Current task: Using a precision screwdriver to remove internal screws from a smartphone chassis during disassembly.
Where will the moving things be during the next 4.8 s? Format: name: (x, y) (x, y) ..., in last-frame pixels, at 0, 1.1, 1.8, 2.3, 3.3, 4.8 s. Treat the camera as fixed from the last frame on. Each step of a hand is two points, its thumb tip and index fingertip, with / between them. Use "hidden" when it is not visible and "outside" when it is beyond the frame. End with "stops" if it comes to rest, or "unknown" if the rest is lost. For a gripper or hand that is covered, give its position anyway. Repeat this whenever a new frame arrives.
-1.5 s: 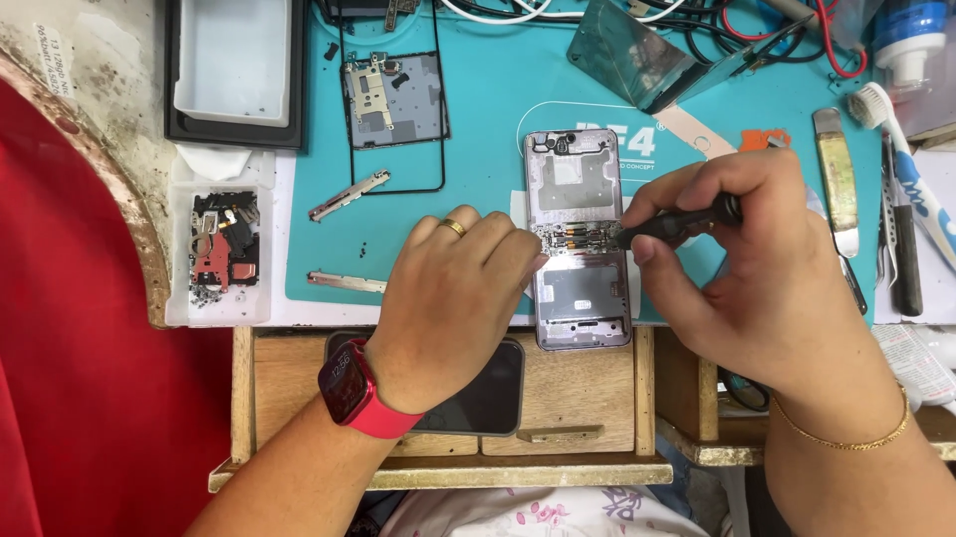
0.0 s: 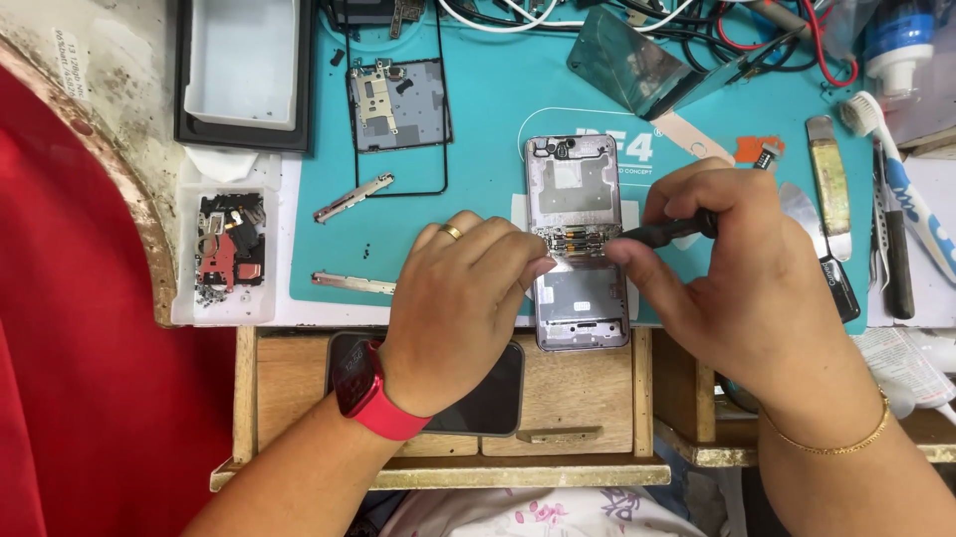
black precision screwdriver: (666, 231) (676, 210) (663, 212) (659, 212) (620, 212) (661, 204)
left hand: (542, 258)/(539, 262) (518, 239)/(512, 254) (534, 250)/(518, 260) (535, 250)/(518, 262) (535, 247)/(520, 259) (526, 245)/(519, 252)
right hand: (620, 250)/(689, 215) (650, 224)/(708, 200) (635, 221)/(694, 202) (624, 212)/(682, 196) (577, 253)/(622, 192) (635, 228)/(694, 189)

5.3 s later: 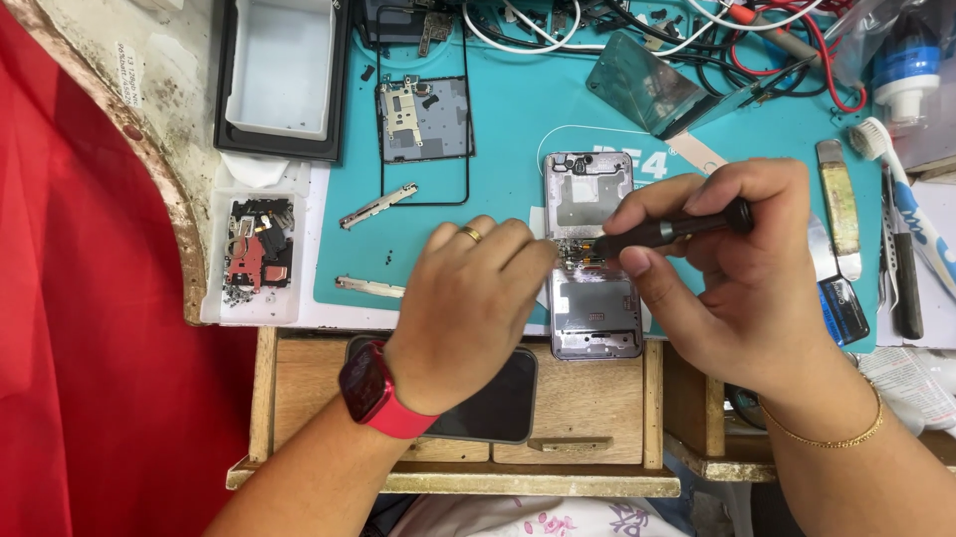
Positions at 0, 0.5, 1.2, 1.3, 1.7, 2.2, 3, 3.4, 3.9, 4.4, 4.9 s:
black precision screwdriver: (666, 231) (651, 229) (630, 226) (627, 224) (630, 222) (635, 220) (616, 237) (641, 221) (643, 229) (736, 192) (720, 222)
left hand: (541, 259)/(540, 274) (419, 237)/(443, 251) (562, 305)/(540, 228) (618, 384)/(556, 228) (603, 372)/(553, 220) (609, 375)/(552, 216) (610, 376)/(557, 218) (617, 365)/(555, 217) (519, 264)/(543, 247) (440, 208)/(436, 217) (426, 237)/(442, 257)
right hand: (637, 256)/(707, 215) (631, 246)/(676, 219) (583, 237)/(634, 204) (585, 229)/(627, 207) (605, 230)/(634, 212) (608, 236)/(656, 206) (612, 257)/(624, 231) (609, 229)/(664, 207) (617, 248)/(667, 214) (707, 204)/(791, 174) (696, 236)/(746, 201)

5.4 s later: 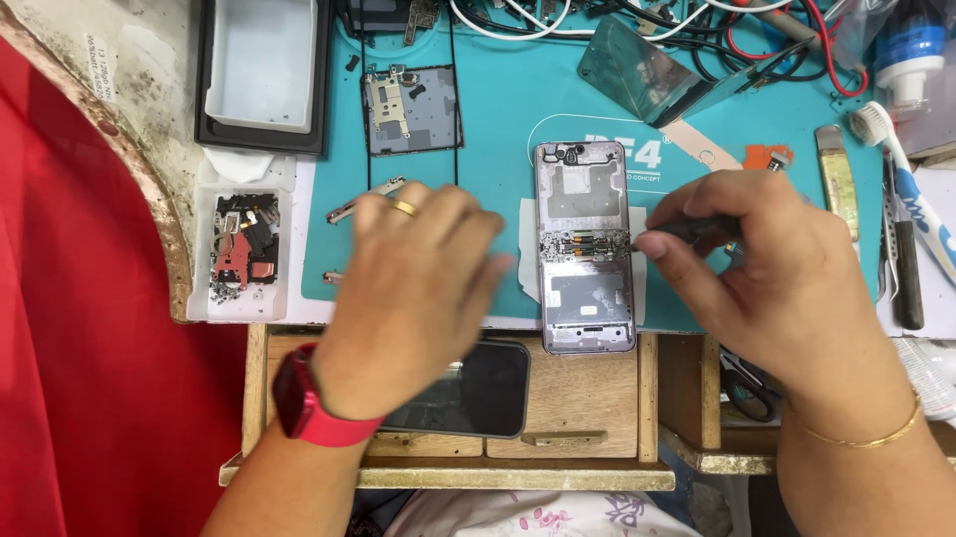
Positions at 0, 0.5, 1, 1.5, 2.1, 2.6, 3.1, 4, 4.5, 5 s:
black precision screwdriver: (687, 230) (695, 231) (688, 234) (677, 242) (695, 229) (692, 230) (693, 241) (724, 225) (707, 232) (694, 239)
left hand: (517, 262)/(501, 234) (587, 379)/(546, 214) (585, 372)/(550, 210) (587, 374)/(551, 213) (609, 371)/(613, 361) outside (549, 242)/(578, 219) (559, 251)/(546, 271) (546, 253)/(532, 262) (546, 257)/(535, 264)
right hand: (652, 242)/(704, 212) (646, 237)/(711, 213) (660, 251)/(703, 229) (644, 260)/(695, 231) (663, 252)/(720, 218) (665, 242)/(725, 213) (687, 261)/(718, 231) (698, 242)/(763, 216) (670, 234)/(727, 210) (649, 251)/(715, 232)

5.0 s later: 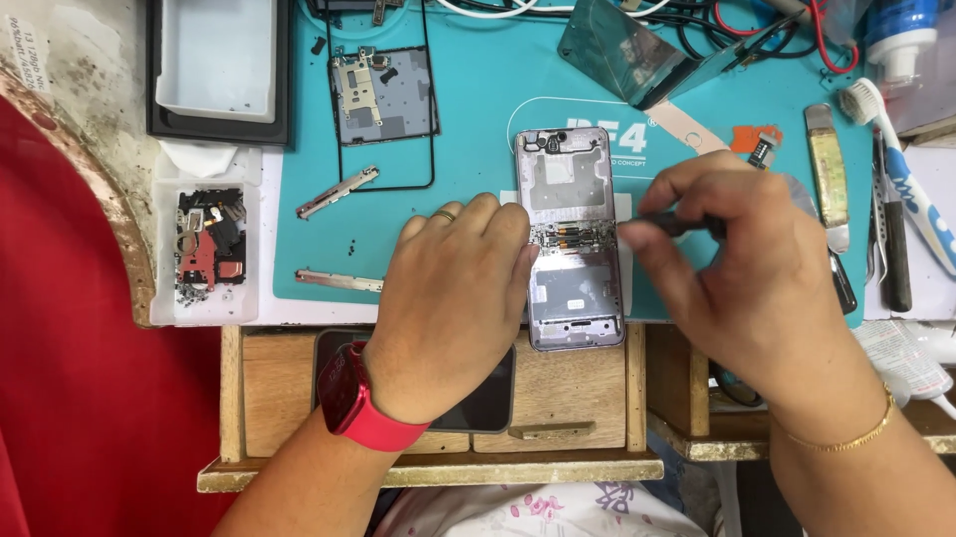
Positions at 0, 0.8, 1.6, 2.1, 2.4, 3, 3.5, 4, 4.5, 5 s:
black precision screwdriver: (672, 224) (665, 214) (628, 215) (648, 214) (666, 207) (703, 231) (827, 145) (894, 114) (938, 208) (835, 236)
left hand: (521, 246)/(510, 253) (523, 246)/(510, 255) (522, 245)/(512, 251) (517, 246)/(512, 254) (516, 229)/(511, 243) (505, 222)/(517, 241) (425, 210)/(411, 228) (379, 212)/(419, 207) (496, 225)/(493, 226) (499, 223)/(489, 225)
right hand: (626, 237)/(693, 216) (651, 230)/(703, 211) (668, 231)/(706, 201) (660, 228)/(714, 196) (669, 224)/(730, 196) (693, 235)/(790, 188) (806, 136)/(854, 45) (872, 120)/(872, 90) (896, 239)/(904, 174) (913, 244)/(915, 216)

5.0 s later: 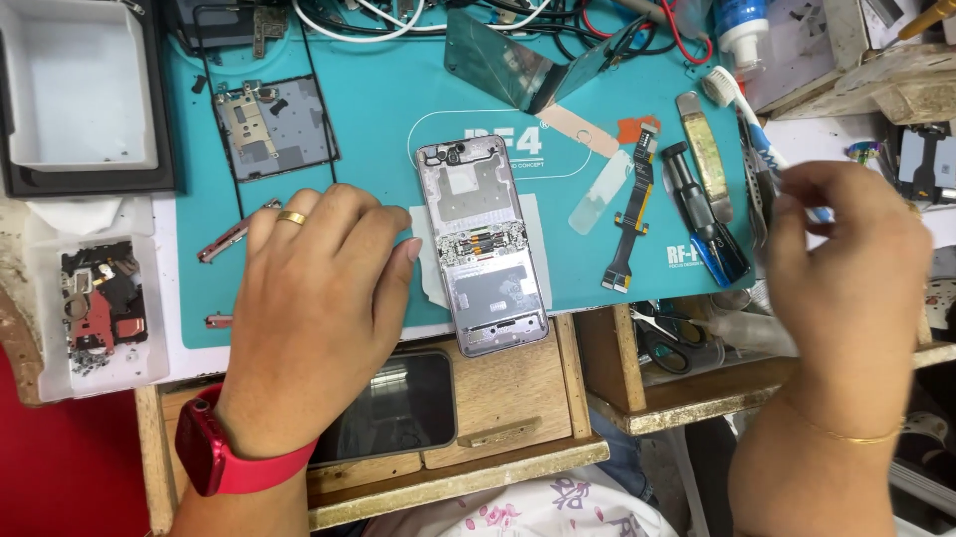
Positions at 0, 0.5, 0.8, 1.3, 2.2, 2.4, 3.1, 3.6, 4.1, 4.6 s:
scalpel with dark wooden handle: (772, 197) (809, 212) (859, 220) (643, 317) (613, 192) stops
left hand: (405, 239)/(396, 242) (408, 241)/(402, 244) (420, 249)/(413, 243) (524, 341)/(515, 344) (513, 358)/(482, 255) stops
right hand: (782, 207)/(779, 182) (826, 230)/(834, 208) (889, 228)/(872, 217) (615, 348)/(625, 272) (552, 207)/(560, 217) (552, 207)/(554, 226) (551, 208)/(552, 230) (550, 210)/(558, 223) (552, 209)/(558, 224) (551, 211)/(547, 236)

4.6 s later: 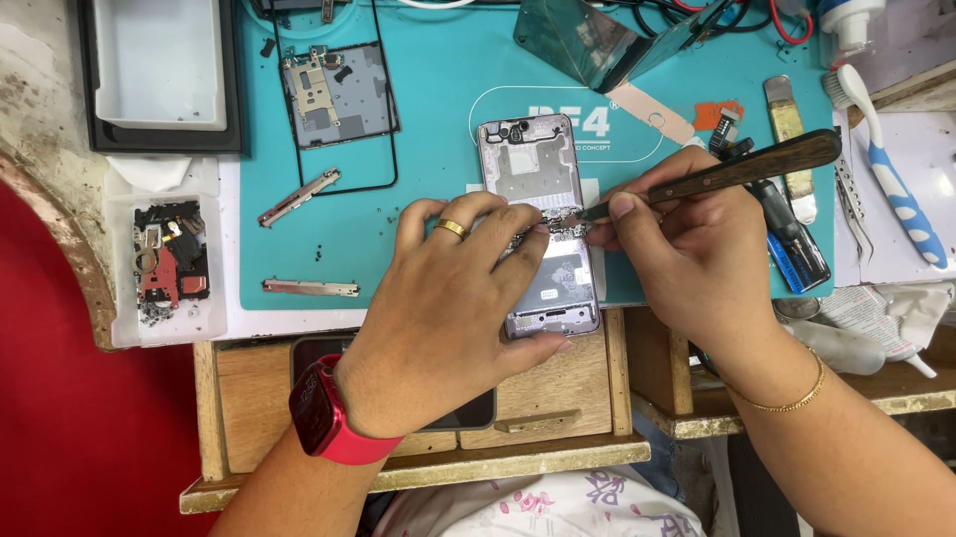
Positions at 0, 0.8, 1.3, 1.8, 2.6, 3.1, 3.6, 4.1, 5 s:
black precision screwdriver: (774, 203) (774, 203) (774, 203) (774, 203) (840, 189) (866, 188) (870, 201) (742, 204) (625, 236)
scalpel with dark wooden handle: (708, 179) hidden outside (913, 169) stops
left hand: (564, 348)/(538, 236) (562, 347)/(542, 241) (571, 334)/(548, 239) (545, 273)/(549, 229) (528, 266)/(554, 234) (511, 255)/(554, 228) (506, 251)/(552, 228) (524, 240)/(551, 228) (514, 240)/(546, 225)
right hand: (618, 195)/(611, 222) (778, 153)/(780, 169) (914, 175)/(934, 150) (873, 213)/(905, 192) (829, 217)/(844, 178) (843, 204)/(869, 180) (835, 231)/(810, 199) (667, 191)/(711, 150) (586, 223)/(649, 177)

